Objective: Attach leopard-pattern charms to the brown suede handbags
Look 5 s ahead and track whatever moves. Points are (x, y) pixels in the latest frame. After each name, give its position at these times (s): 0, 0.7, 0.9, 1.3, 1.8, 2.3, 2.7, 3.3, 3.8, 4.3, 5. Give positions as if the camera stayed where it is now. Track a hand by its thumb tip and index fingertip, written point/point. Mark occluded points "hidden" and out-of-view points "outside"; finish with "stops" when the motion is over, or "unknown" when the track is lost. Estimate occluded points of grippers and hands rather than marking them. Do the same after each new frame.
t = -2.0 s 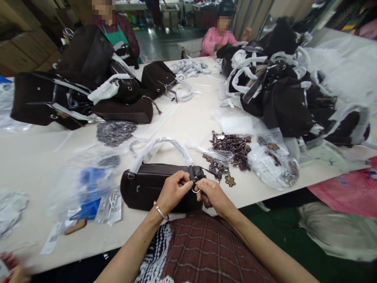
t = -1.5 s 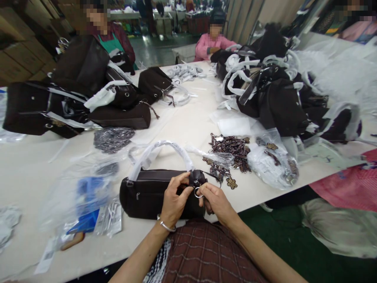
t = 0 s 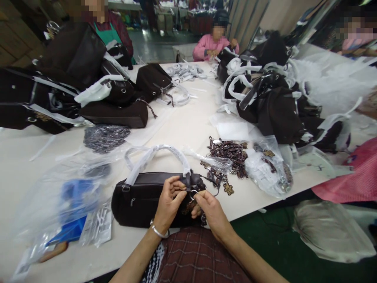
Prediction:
leopard-pattern charm with ring and braided cord: (191, 201) (191, 207) (192, 206) (191, 208) stops
small clear plastic sleeve: (213, 161) (213, 161) (209, 160) (219, 159) (235, 184) (234, 161) (220, 151) (215, 153) (211, 150) (190, 154) (190, 154)
left hand: (183, 190)/(177, 180) (188, 205)/(183, 210) (188, 206)/(185, 209) (190, 208)/(185, 202) (235, 164)/(231, 164) (236, 170)/(236, 176) (224, 160)/(227, 166) (219, 161)/(223, 164) (217, 157)/(220, 160) (239, 139)/(232, 139) (248, 211)/(256, 219)
right hand: (196, 194)/(195, 200) (224, 172)/(222, 170) (216, 169)/(218, 154) (223, 159)/(223, 164) (251, 195)/(246, 193) (244, 140)/(238, 145) (236, 130)/(229, 135) (222, 136)/(220, 139) (220, 126)/(217, 129) (250, 125)/(244, 128) (244, 213)/(238, 212)

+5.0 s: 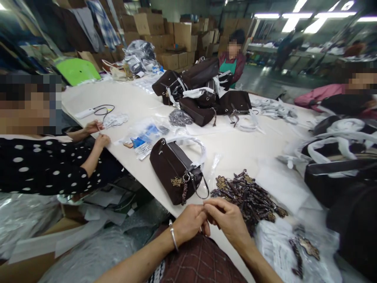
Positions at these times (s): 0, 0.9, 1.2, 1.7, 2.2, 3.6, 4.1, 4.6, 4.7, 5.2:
leopard-pattern charm with ring and braided cord: (182, 183) (183, 184) (183, 185) (179, 183) (178, 183) (177, 188) (174, 184) (178, 186) stops
left hand: (212, 207)/(214, 226) (181, 183)/(180, 181) (180, 180)/(182, 181) (178, 181)/(180, 181) (178, 181)/(179, 180) (174, 182)/(177, 180) (170, 177)/(171, 179) (174, 179)/(177, 175) (179, 182)/(180, 176) (173, 179)/(175, 179)
right hand: (207, 205)/(205, 205) (189, 186)/(189, 188) (182, 188)/(183, 189) (178, 185)/(179, 186) (183, 184)/(183, 184) (179, 181)/(185, 184) (179, 183)/(178, 177) (181, 183)/(181, 184) (182, 181)/(183, 183) (183, 177)/(185, 177)

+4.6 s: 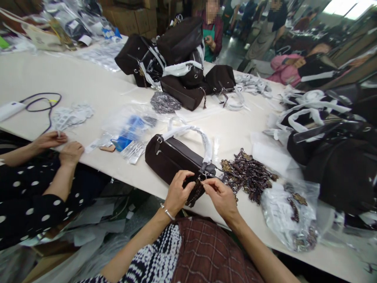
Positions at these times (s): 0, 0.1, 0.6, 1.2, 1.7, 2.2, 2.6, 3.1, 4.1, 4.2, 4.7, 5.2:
leopard-pattern charm with ring and braided cord: (198, 187) (199, 186) (198, 185) (193, 182) (195, 187) (192, 184) (193, 188) (192, 190) (195, 189) (195, 189) (190, 194) (195, 193)
left hand: (194, 182)/(195, 177) (198, 183)/(197, 176) (192, 183)/(195, 182) (192, 178)/(185, 177) (201, 178)/(202, 179) (197, 185)/(197, 181) (194, 179)/(196, 182) (196, 185)/(195, 184) (190, 187)/(193, 191) (188, 186)/(191, 189) (189, 185)/(192, 188) (198, 181)/(198, 185)
right hand: (206, 185)/(204, 185) (207, 183)/(206, 184) (207, 178)/(206, 177) (200, 182)/(197, 183) (201, 187)/(199, 188) (201, 181)/(200, 185) (201, 186)/(200, 190) (199, 186)/(198, 190) (208, 189)/(206, 186) (209, 188)/(207, 186) (192, 194)/(191, 192) (198, 189)/(196, 190)

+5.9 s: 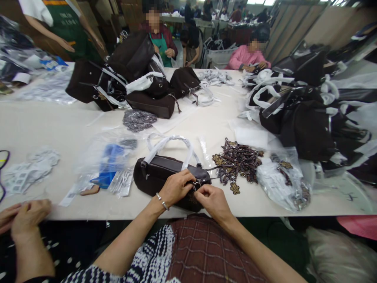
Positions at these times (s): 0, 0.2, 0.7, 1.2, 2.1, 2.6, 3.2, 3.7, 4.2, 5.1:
leopard-pattern charm with ring and braided cord: (196, 191) (196, 191) (195, 191) (196, 190) (199, 193) (204, 190) (204, 191) (203, 191) (202, 198) (204, 197)
left hand: (190, 184)/(195, 184) (190, 185)/(195, 184) (189, 186)/(195, 185) (189, 186)/(195, 185) (202, 178)/(202, 180) (203, 180)/(203, 184) (206, 181)/(204, 188) (206, 185)/(202, 189) (204, 186)/(206, 191) (203, 186)/(204, 192)
right hand: (197, 193)/(197, 198) (196, 192)/(197, 198) (193, 194)/(197, 199) (193, 188)/(196, 197) (198, 181)/(198, 183) (210, 178)/(207, 177) (218, 182)/(220, 173) (212, 179)/(212, 176) (209, 185)/(206, 184) (207, 186)/(205, 185)

